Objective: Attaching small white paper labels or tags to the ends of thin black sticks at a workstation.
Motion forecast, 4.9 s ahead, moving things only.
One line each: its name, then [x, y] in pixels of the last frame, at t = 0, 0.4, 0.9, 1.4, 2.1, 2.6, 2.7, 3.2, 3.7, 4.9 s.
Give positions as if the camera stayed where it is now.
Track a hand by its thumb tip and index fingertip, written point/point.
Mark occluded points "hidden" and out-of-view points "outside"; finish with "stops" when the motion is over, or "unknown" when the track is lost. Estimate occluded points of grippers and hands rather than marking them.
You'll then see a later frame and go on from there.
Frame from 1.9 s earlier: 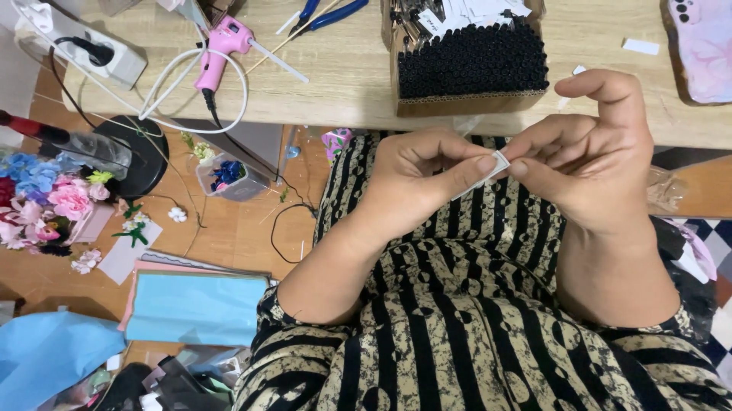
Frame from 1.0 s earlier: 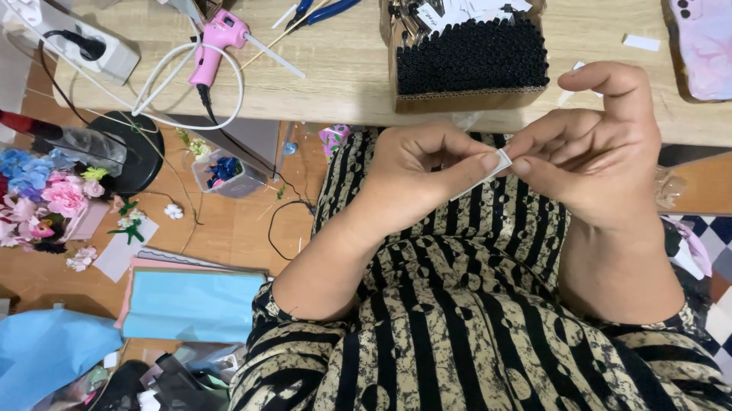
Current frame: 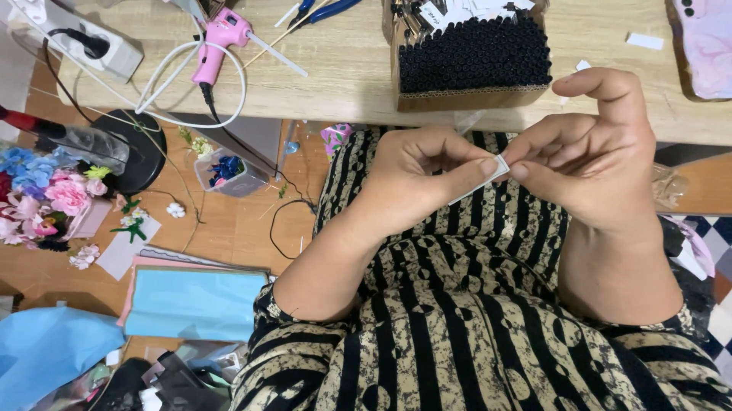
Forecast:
clear sticker label with black lettering: [484, 178] [484, 175] [486, 175] [486, 176] [485, 177] [487, 172] [488, 171] [493, 173] [493, 172] [520, 131]
white backing paper strip: [484, 178] [484, 175] [486, 175] [486, 176] [485, 177] [487, 172] [488, 171] [493, 173] [493, 172] [520, 131]
left hand: [494, 168]/[494, 165] [494, 162]/[491, 164] [495, 164]/[497, 166] [497, 165]/[494, 167] [495, 164]/[492, 166] [496, 161]/[494, 162] [496, 159]/[494, 161] [502, 160]/[501, 161] [500, 160]/[499, 161] [505, 168]/[499, 102]
right hand: [513, 169]/[560, 94] [513, 169]/[560, 93] [515, 166]/[559, 94] [516, 169]/[556, 97] [511, 167]/[556, 97] [513, 164]/[564, 94] [513, 162]/[567, 94] [520, 162]/[574, 96] [518, 160]/[572, 94] [551, 111]/[605, 72]

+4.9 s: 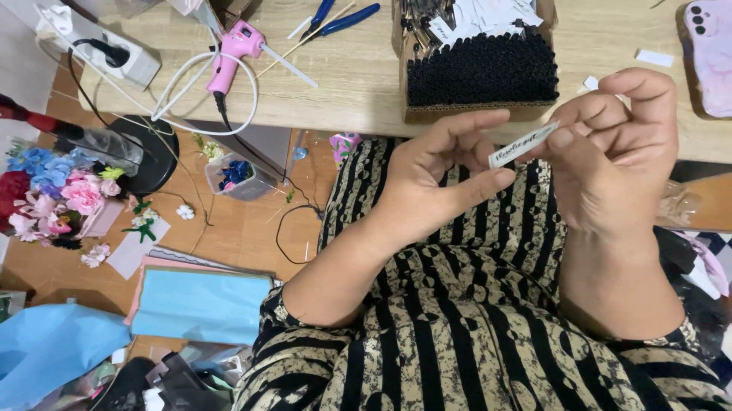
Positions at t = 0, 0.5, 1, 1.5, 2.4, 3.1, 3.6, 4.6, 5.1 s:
clear sticker label with black lettering: [522, 145] [497, 149] [479, 151] [463, 144] [487, 141] [470, 135] [489, 142] [475, 157] [476, 158]
white backing paper strip: [522, 145] [497, 149] [479, 151] [463, 144] [487, 141] [470, 135] [489, 142] [483, 155] [484, 156]
left hand: [506, 181]/[500, 117] [488, 160]/[487, 150] [472, 151]/[473, 134] [464, 144]/[468, 127] [487, 140]/[492, 125] [470, 137]/[461, 108] [493, 151]/[500, 132] [480, 158]/[481, 143] [479, 159]/[482, 144]
right hand: [554, 125]/[606, 89] [518, 145]/[578, 100] [547, 142]/[539, 138] [622, 104]/[629, 99] [617, 100]/[650, 105] [661, 33]/[656, 45] [507, 153]/[513, 130] [496, 167]/[500, 154] [495, 164]/[496, 154]

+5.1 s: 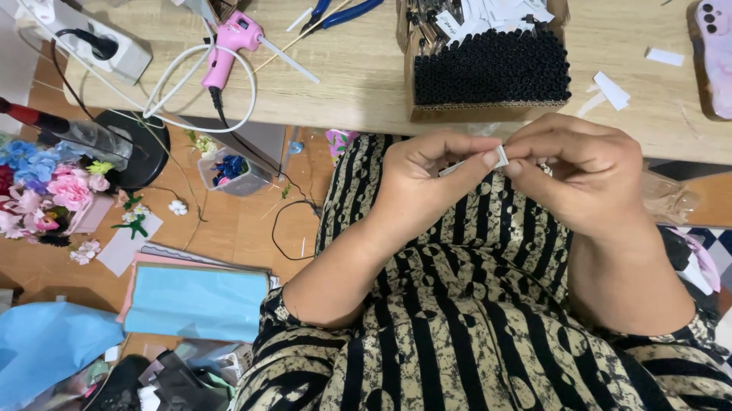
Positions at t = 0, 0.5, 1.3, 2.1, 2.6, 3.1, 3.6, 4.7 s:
clear sticker label with black lettering: [488, 160] [485, 157] [488, 155] [492, 156] [492, 159] [494, 162] [498, 163] [502, 167]
white backing paper strip: [496, 158] [494, 155] [493, 154] [497, 155] [497, 158] [500, 161] [503, 162] [509, 166]
left hand: [493, 161]/[497, 146] [490, 159]/[493, 144] [487, 160]/[488, 144] [491, 160]/[494, 144] [493, 162]/[494, 149] [498, 164]/[499, 153] [498, 167]/[502, 151] [504, 172]/[506, 154]

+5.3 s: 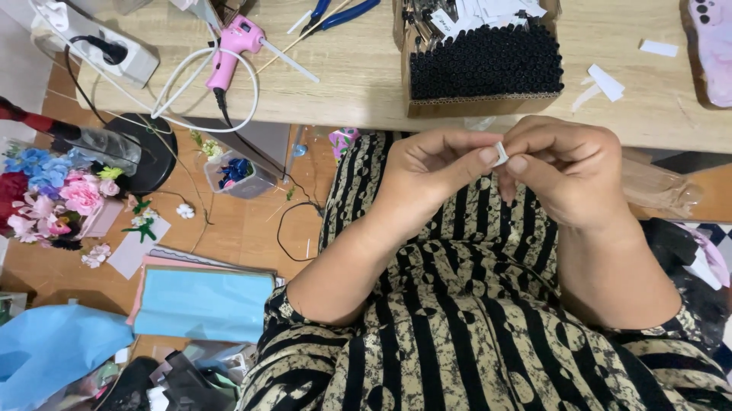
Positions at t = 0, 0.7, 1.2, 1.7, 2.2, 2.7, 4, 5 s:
clear sticker label with black lettering: [495, 155] [496, 157] [507, 161] [507, 149] [490, 148] [475, 128] [508, 188] outside
white backing paper strip: [500, 154] [501, 156] [511, 161] [510, 148] [507, 147] [591, 98] [653, 67] [653, 67]
left hand: [492, 159]/[497, 140] [494, 163]/[498, 145] [506, 169]/[510, 149] [508, 165]/[502, 150] [498, 156]/[497, 146] [447, 115]/[457, 108] [496, 187]/[503, 189] outside
right hand: [505, 161]/[501, 155] [501, 161]/[504, 151] [507, 160]/[515, 163] [509, 151]/[518, 154] [512, 151]/[519, 150] [622, 102]/[618, 107] [527, 162]/[529, 155] [637, 36]/outside

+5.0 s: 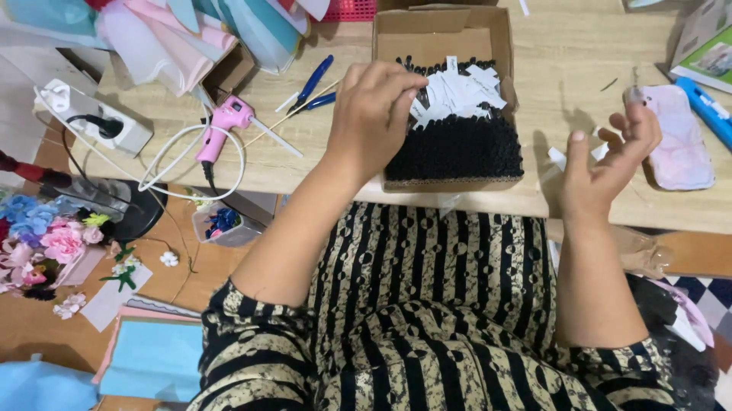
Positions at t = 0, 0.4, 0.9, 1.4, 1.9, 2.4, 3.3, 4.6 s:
clear sticker label with black lettering: [636, 87] [609, 82] [597, 93] [592, 97] [656, 101] [607, 146] [490, 215] [499, 220]
thin black stick: hidden hidden hidden [486, 115] [527, 127] [506, 205] [462, 207] [473, 215]
left hand: [411, 90]/[423, 83] [416, 59]/[465, 44] [467, 87]/[490, 84] [467, 98]/[483, 112] [518, 119]/[520, 115] [494, 204]/[501, 197] [468, 223]/[468, 203] [477, 243]/[471, 218]
right hand: [583, 133]/[631, 103] [572, 134]/[612, 107] [571, 140]/[605, 117] [574, 136]/[597, 119] [584, 155]/[650, 131] [511, 211]/[599, 196] [517, 275]/[552, 248] [499, 227]/[539, 231]

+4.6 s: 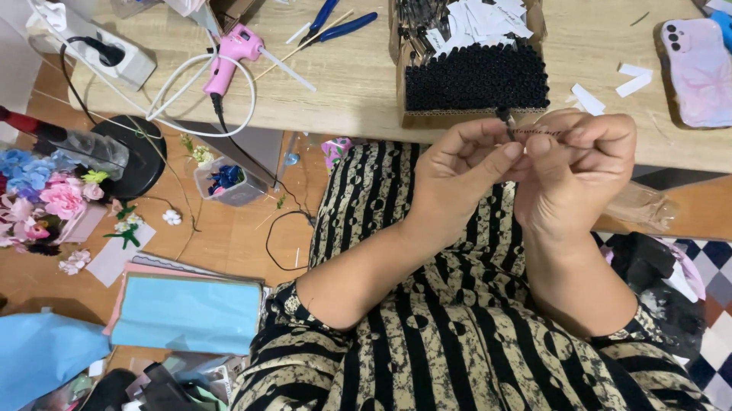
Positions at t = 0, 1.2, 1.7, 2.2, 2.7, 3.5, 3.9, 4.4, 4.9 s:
clear sticker label with black lettering: [538, 131] [553, 122] [551, 120] [539, 122] [528, 132] [522, 142] [529, 144] [543, 157] [543, 150]
thin black stick: [509, 129] [518, 134] [518, 136] [515, 140] [513, 141] [522, 142] [529, 144] [543, 157] [543, 150]
left hand: [512, 157]/[506, 132] [519, 162]/[512, 134] [519, 163]/[512, 135] [513, 162]/[512, 135] [509, 164]/[511, 138] [508, 167]/[503, 142] [506, 172]/[485, 165] [513, 177]/[494, 174] [523, 182]/[523, 169]
right hand: [539, 137]/[580, 142] [520, 136]/[596, 133] [514, 139]/[596, 125] [536, 129]/[574, 83] [545, 122]/[569, 127] [525, 137]/[552, 114] [536, 147]/[535, 111] [543, 161]/[534, 145] [543, 156]/[543, 137]

